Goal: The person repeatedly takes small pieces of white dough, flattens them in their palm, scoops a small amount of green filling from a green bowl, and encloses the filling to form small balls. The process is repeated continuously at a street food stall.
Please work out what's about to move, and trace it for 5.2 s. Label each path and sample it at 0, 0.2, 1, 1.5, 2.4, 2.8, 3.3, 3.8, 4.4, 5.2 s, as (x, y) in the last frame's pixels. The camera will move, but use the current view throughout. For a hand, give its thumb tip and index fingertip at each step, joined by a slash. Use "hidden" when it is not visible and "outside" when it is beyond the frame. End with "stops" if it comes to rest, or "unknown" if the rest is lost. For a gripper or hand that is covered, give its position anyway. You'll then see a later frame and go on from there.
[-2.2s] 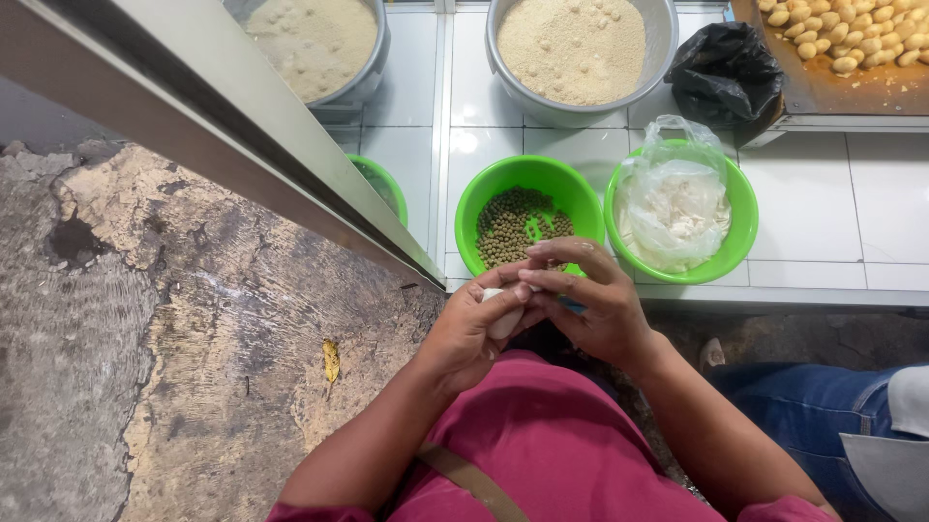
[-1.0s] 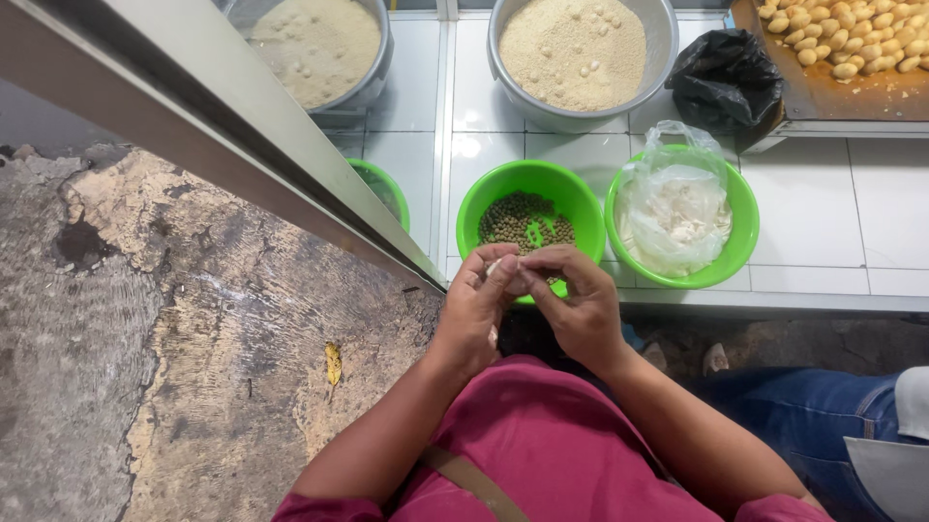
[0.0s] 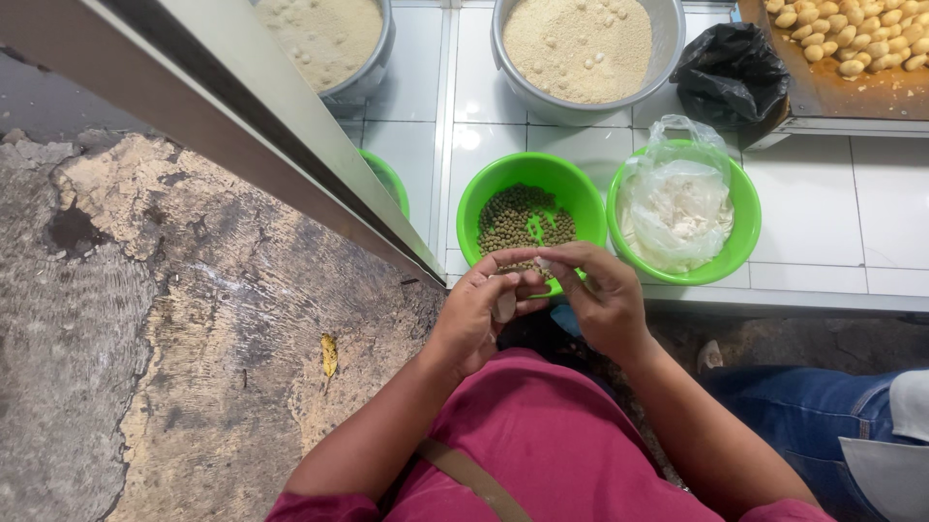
lump of white dough: (504, 304) (482, 282) (473, 286) (483, 289) (504, 302) (497, 282) (487, 254) (492, 276) (490, 281) (473, 291)
small white dough piece: (540, 262) (521, 264) (511, 270) (526, 270) hidden hidden hidden hidden hidden hidden
left hand: (518, 271)/(530, 260) (513, 266)/(523, 249) (505, 269)/(516, 251) (514, 274)/(528, 259) (514, 265)/(522, 259) (533, 278)/(552, 264) (503, 248)/(507, 230) (516, 264)/(519, 254) (511, 274)/(526, 255) (506, 281)/(510, 262)
right hand: (552, 271)/(543, 255) (563, 248)/(553, 229) (532, 244)/(535, 240) (530, 272)/(527, 260) (532, 283)/(522, 264) (595, 203)/(607, 169) (526, 257)/(524, 242) (525, 282)/(525, 261) (536, 272)/(531, 255) (516, 254)/(518, 246)

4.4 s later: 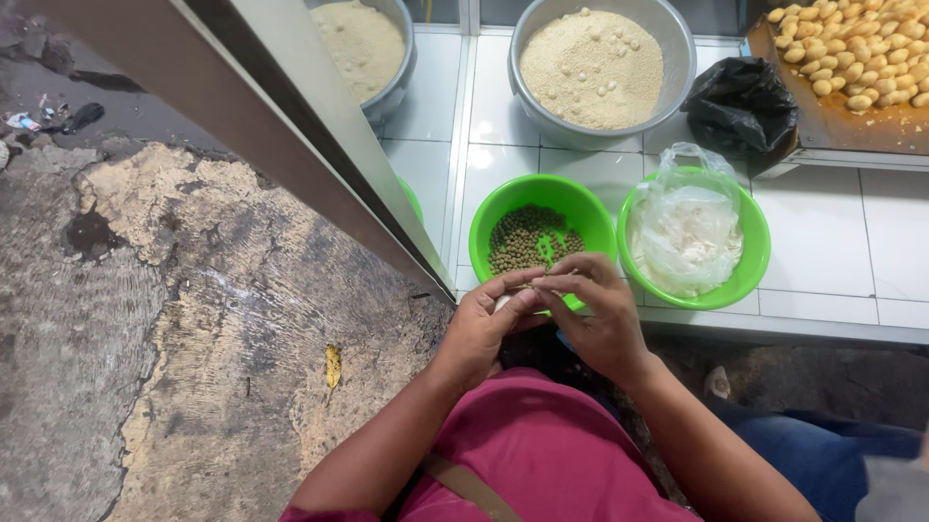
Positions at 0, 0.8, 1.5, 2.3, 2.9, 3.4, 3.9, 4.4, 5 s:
lump of white dough: (502, 304) (485, 314) (517, 334) (522, 341) (521, 349) (502, 297) (504, 326) (507, 324) (488, 312)
small white dough piece: (533, 286) (526, 300) (552, 299) (555, 309) hidden hidden hidden hidden hidden
left hand: (524, 298)/(538, 279) (518, 305)/(522, 286) (538, 305)/(553, 292) (541, 308)/(556, 290) (537, 310)/(561, 310) (507, 288)/(532, 270) (512, 294)/(532, 291) (515, 296)/(526, 297) (522, 296)/(534, 276)
right hand: (549, 297)/(544, 281) (525, 277)/(528, 269) (558, 306)/(561, 290) (556, 320)/(556, 302) (618, 238)/(657, 185) (523, 314)/(510, 298) (542, 303)/(538, 283) (553, 300)/(545, 284) (558, 259)/(553, 252)

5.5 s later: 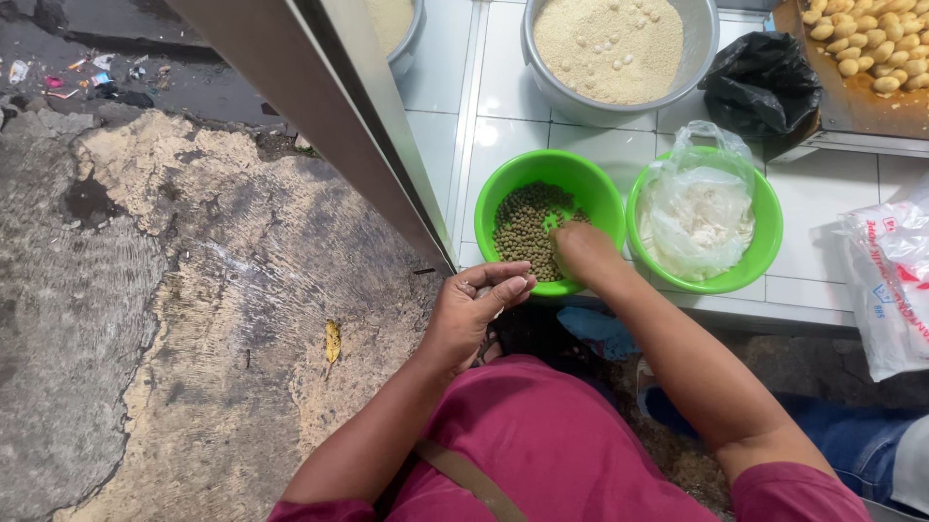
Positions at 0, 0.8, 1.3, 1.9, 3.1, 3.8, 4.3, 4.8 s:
lump of white dough: (483, 294) (481, 287) (507, 310) (523, 316) (517, 269) (507, 281) (521, 294) (490, 273)
small white dough piece: (527, 278) (513, 272) (536, 276) (553, 284) hidden hidden hidden hidden
small white dough piece: hidden hidden hidden hidden hidden (538, 271) (553, 275) (521, 255)
left hand: (520, 282)/(527, 267) (503, 273)/(513, 264) (525, 275)/(531, 268) (538, 278)/(556, 269) (540, 263)/(538, 237) (532, 272)/(535, 263) (544, 296)/(553, 278) (518, 255)/(529, 242)
right hand: (560, 248)/(558, 245) (529, 263)/(532, 253) (540, 288)/(542, 273) (554, 296)/(560, 273) (536, 284)/(537, 260) (547, 283)/(546, 267) (559, 283)/(559, 269) (586, 242)/(580, 220)

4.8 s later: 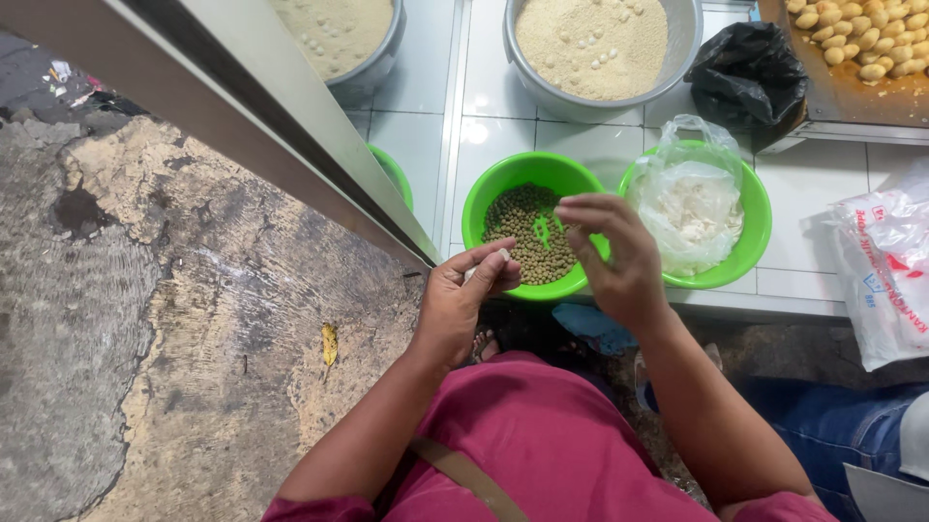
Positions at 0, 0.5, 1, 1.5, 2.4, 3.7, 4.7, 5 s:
lump of white dough: (473, 276) (482, 295) (485, 297) (511, 308) (526, 317) (511, 302) (485, 291) (469, 282)
small white dough piece: (504, 255) (516, 284) (515, 275) (534, 280) (554, 286) hidden hidden hidden
small white dough piece: hidden hidden hidden hidden hidden (527, 276) (511, 271) (505, 266)
left hand: (499, 256)/(511, 242) (517, 292)/(519, 270) (506, 279)/(515, 256) (527, 284)/(538, 273) (541, 285)/(558, 266) (510, 268)/(530, 267) (509, 280)/(519, 256) (502, 278)/(509, 267)
right hand: (566, 239)/(558, 218) (531, 251)/(536, 243) (532, 252)/(529, 245) (537, 284)/(532, 274) (556, 295)/(548, 279) (526, 288)/(522, 270) (536, 254)/(540, 198) (534, 233)/(526, 207)

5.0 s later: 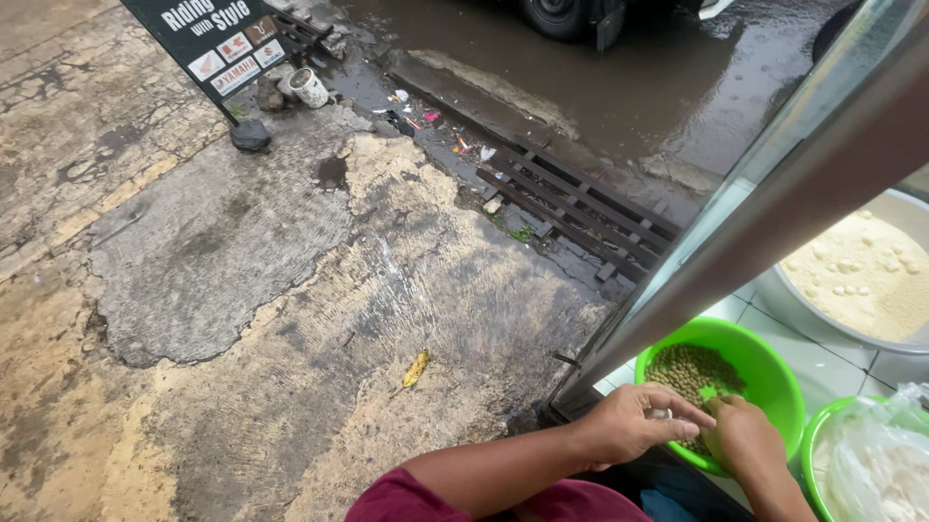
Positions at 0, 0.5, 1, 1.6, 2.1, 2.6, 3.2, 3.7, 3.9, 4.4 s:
lump of white dough: (659, 415) (650, 412) (668, 434) (697, 461) (699, 464) (694, 476) (711, 415) (670, 401) (665, 396) (658, 403)
small white dough piece: (698, 425) (691, 412) (714, 441) (740, 449) (744, 456) hidden hidden hidden hidden hidden
left hand: (696, 432)/(705, 428) (680, 405)/(693, 383) (701, 441)/(715, 436) (729, 440)/(735, 444) (731, 449)/(745, 442) (725, 451)/(752, 465) (725, 420)/(731, 414) (695, 404)/(695, 404) (691, 399)/(694, 399) (691, 407)/(699, 414)
right hand: (705, 428)/(709, 401) (708, 413)/(712, 402) (719, 455)/(726, 436) (732, 462)/(750, 445) (744, 472)/(755, 450) (907, 452)/outside (736, 440)/(743, 424) (712, 413)/(715, 403) (714, 409)/(721, 404) (728, 419)/(758, 389)

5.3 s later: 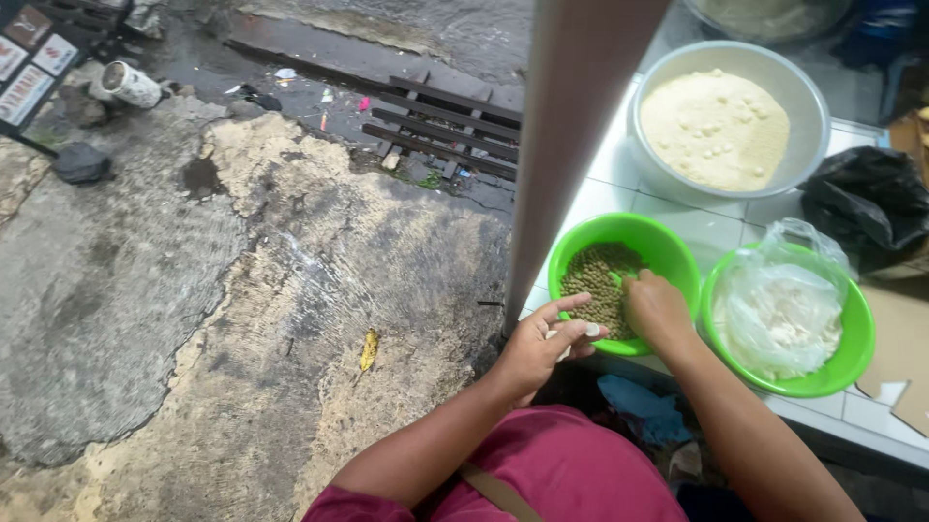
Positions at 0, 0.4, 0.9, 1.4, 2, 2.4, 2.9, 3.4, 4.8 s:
lump of white dough: (559, 348) (560, 351) (555, 350) (565, 347) (577, 345) (582, 358) (590, 357) (595, 373) (576, 329)
small white dough piece: (592, 329) (587, 333) (583, 331) (604, 321) (609, 318) (622, 335) (629, 338) hidden hidden
left hand: (579, 325)/(588, 303) (577, 328)/(588, 323) (571, 325)/(582, 322) (589, 324)/(603, 317) (591, 311)/(602, 305) (611, 330)/(621, 330) (617, 333)/(632, 322) (622, 342)/(654, 336) (598, 315)/(602, 320)
right hand: (635, 291)/(631, 288) (620, 299)/(621, 293) (604, 303)/(607, 294) (608, 328)/(610, 312) (597, 351)/(601, 341) (622, 343)/(633, 329) (627, 350)/(636, 326) (704, 288)/(719, 254) (641, 326)/(629, 309)

